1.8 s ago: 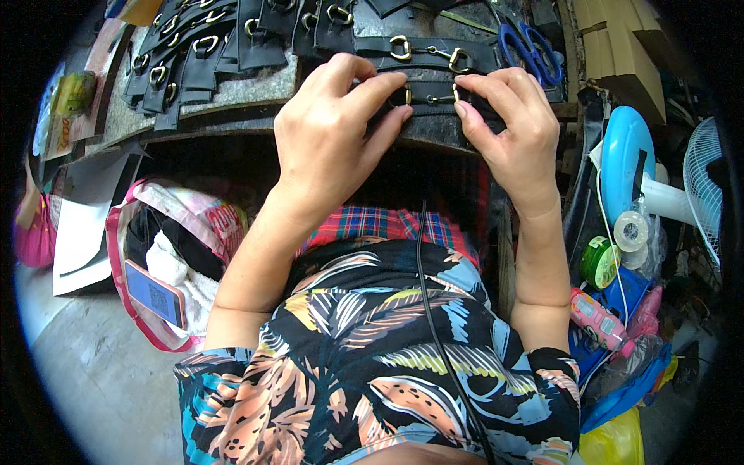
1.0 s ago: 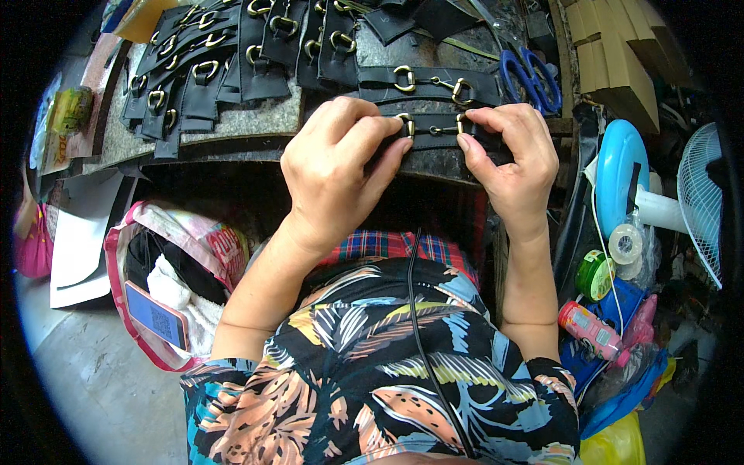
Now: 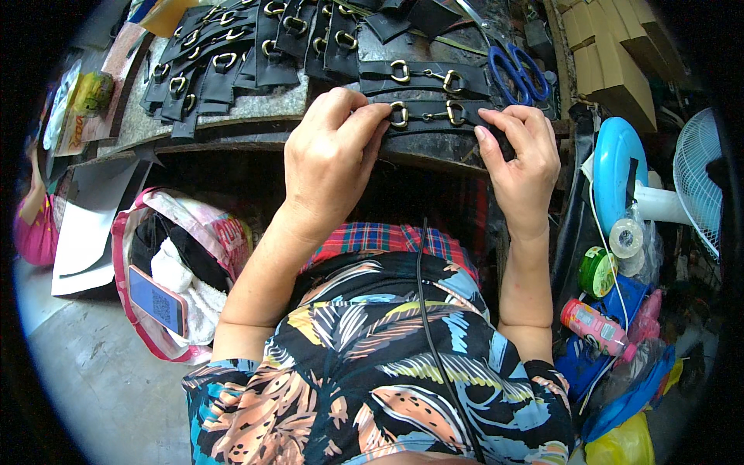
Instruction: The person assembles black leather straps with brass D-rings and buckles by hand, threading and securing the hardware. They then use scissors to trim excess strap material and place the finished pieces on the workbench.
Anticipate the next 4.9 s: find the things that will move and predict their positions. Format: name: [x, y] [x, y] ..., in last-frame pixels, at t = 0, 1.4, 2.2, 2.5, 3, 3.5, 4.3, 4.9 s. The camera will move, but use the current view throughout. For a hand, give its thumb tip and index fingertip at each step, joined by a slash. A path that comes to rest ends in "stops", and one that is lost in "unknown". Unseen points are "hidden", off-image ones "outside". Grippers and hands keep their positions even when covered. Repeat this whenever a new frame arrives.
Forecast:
left hand: [381, 127]/[382, 111] [423, 128]/[419, 62] [421, 126]/[421, 116] [412, 131]/[412, 106] [409, 129]/[408, 105] [396, 126]/[396, 105] [396, 129]/[390, 113] [397, 120]/[395, 106]
right hand: [480, 131]/[487, 118] [444, 175]/[474, 106] [486, 111]/[485, 101] [485, 118]/[487, 108] [490, 119]/[492, 108] [492, 120]/[493, 106] [489, 127]/[489, 117] [497, 117]/[496, 107]

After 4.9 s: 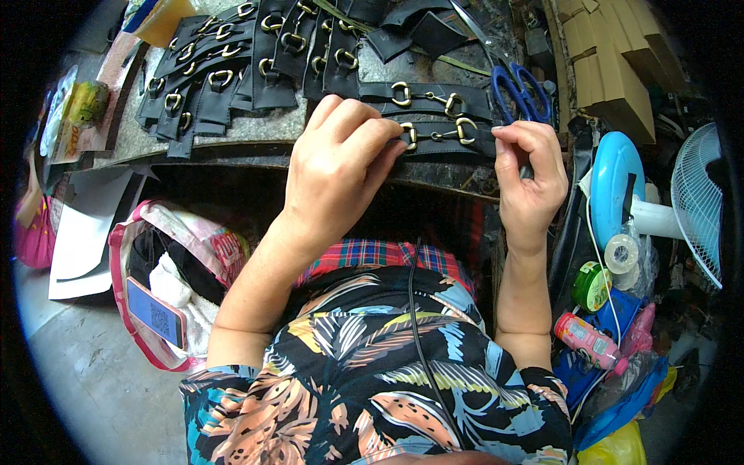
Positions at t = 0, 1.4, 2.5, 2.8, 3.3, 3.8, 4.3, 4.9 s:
black leather strap with brass horsebit buckle: [436, 136] [396, 138] [412, 135] [418, 144] [415, 149] [419, 143] [429, 147] [441, 147]
left hand: [396, 143]/[396, 130] [384, 154]/[375, 126] [411, 147]/[414, 94] [419, 145]/[424, 128] [413, 131]/[412, 132] [406, 137]/[412, 97] [411, 151]/[412, 102] [413, 150]/[427, 116]
right hand: [498, 141]/[497, 131] [430, 142]/[428, 127] [426, 148]/[440, 125] [420, 153]/[437, 127] [420, 149]/[433, 137] [436, 137]/[442, 135] [422, 141]/[438, 131] [418, 138]/[437, 129]

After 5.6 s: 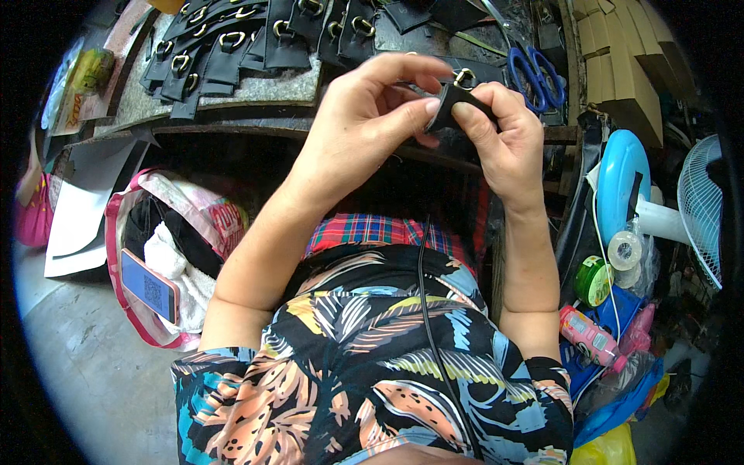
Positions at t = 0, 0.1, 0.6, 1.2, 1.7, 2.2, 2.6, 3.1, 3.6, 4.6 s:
black leather strap with brass horsebit buckle: [455, 114] [456, 117] [445, 111] [450, 103] [449, 115] [448, 113] [444, 117] [462, 118] [465, 119] [481, 132]
left hand: [436, 98]/[446, 73] [435, 108]/[445, 93] [423, 88]/[429, 86] [435, 110]/[425, 67] [426, 106]/[436, 65] [389, 110]/[392, 97] [391, 117]/[400, 106] [443, 135]/[463, 118] [458, 128]/[466, 107] [481, 76]/[477, 86]
right hand: [448, 107]/[459, 106] [444, 111]/[455, 108] [465, 100]/[455, 99] [444, 105]/[455, 97] [448, 116]/[450, 100] [440, 122]/[454, 95] [455, 125]/[462, 111] [499, 140]/[510, 132] [500, 135]/[510, 131] [498, 104]/[500, 96]

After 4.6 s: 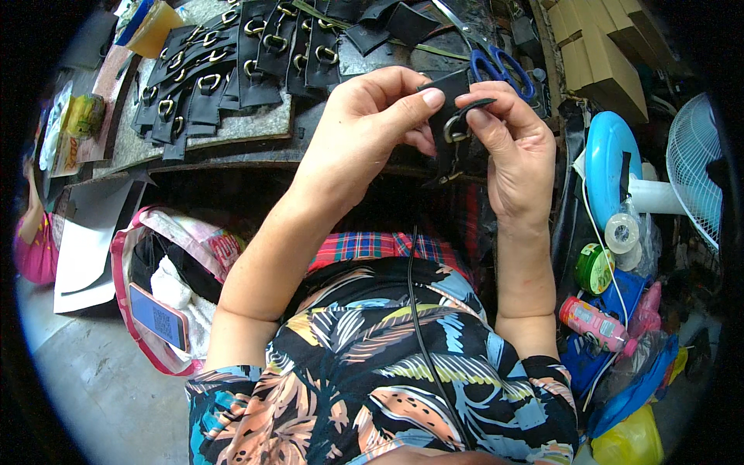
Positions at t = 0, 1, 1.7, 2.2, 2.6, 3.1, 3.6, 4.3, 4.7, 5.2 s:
black leather strap with brass horsebit buckle: [449, 145] [447, 141] [447, 144] [448, 144] [451, 151] [446, 143] [448, 153] [439, 150] [435, 158] [429, 144]
left hand: [440, 91]/[441, 100] [424, 121]/[427, 115] [430, 140]/[436, 122] [428, 122]/[435, 103] [428, 123]/[440, 114] [432, 136]/[428, 107] [422, 133]/[435, 114] [429, 107]/[436, 110] [435, 132]/[444, 104] [424, 142]/[434, 126]
right hand: [461, 116]/[463, 106] [437, 123]/[439, 124] [431, 116]/[437, 125] [438, 113]/[430, 125] [459, 103]/[441, 131] [450, 101]/[440, 132] [439, 121]/[439, 124] [433, 134]/[440, 111] [485, 119]/[490, 109] [480, 128]/[475, 109]

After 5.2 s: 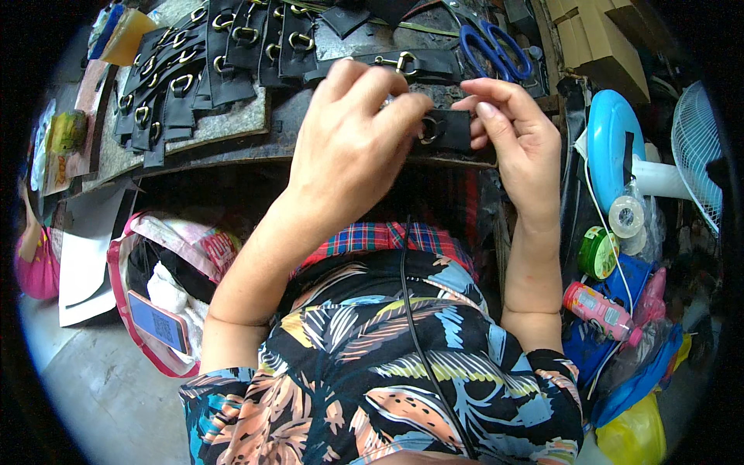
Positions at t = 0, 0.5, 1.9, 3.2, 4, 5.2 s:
black leather strap with brass horsebit buckle: [418, 128] [418, 127] [397, 129] [383, 128] [394, 128] [413, 129]
left hand: [412, 127]/[423, 109] [411, 139]/[413, 110] [379, 139]/[375, 117] [339, 139]/[334, 120] [356, 141]/[361, 110] [414, 144]/[421, 116]
right hand: [473, 108]/[467, 88] [454, 134]/[453, 108] [419, 139]/[423, 112] [381, 138]/[379, 113] [448, 134]/[450, 118] [447, 119]/[463, 123]

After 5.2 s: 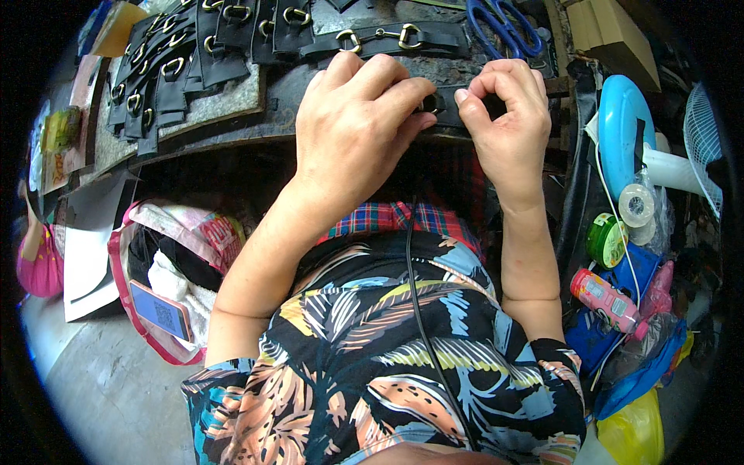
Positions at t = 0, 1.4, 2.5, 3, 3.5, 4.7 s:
black leather strap with brass horsebit buckle: [418, 105] [398, 93] [427, 107] [435, 104] [433, 105] [398, 96]
left hand: [420, 120]/[427, 91] [343, 111]/[329, 81] [325, 102]/[338, 59] [385, 130]/[375, 86] [359, 117]/[367, 85] [334, 95]/[332, 67]
right hand: [454, 95]/[472, 100] [448, 104]/[468, 74] [505, 107]/[527, 83] [502, 107]/[523, 85] [503, 103]/[522, 81] [467, 92]/[479, 74]

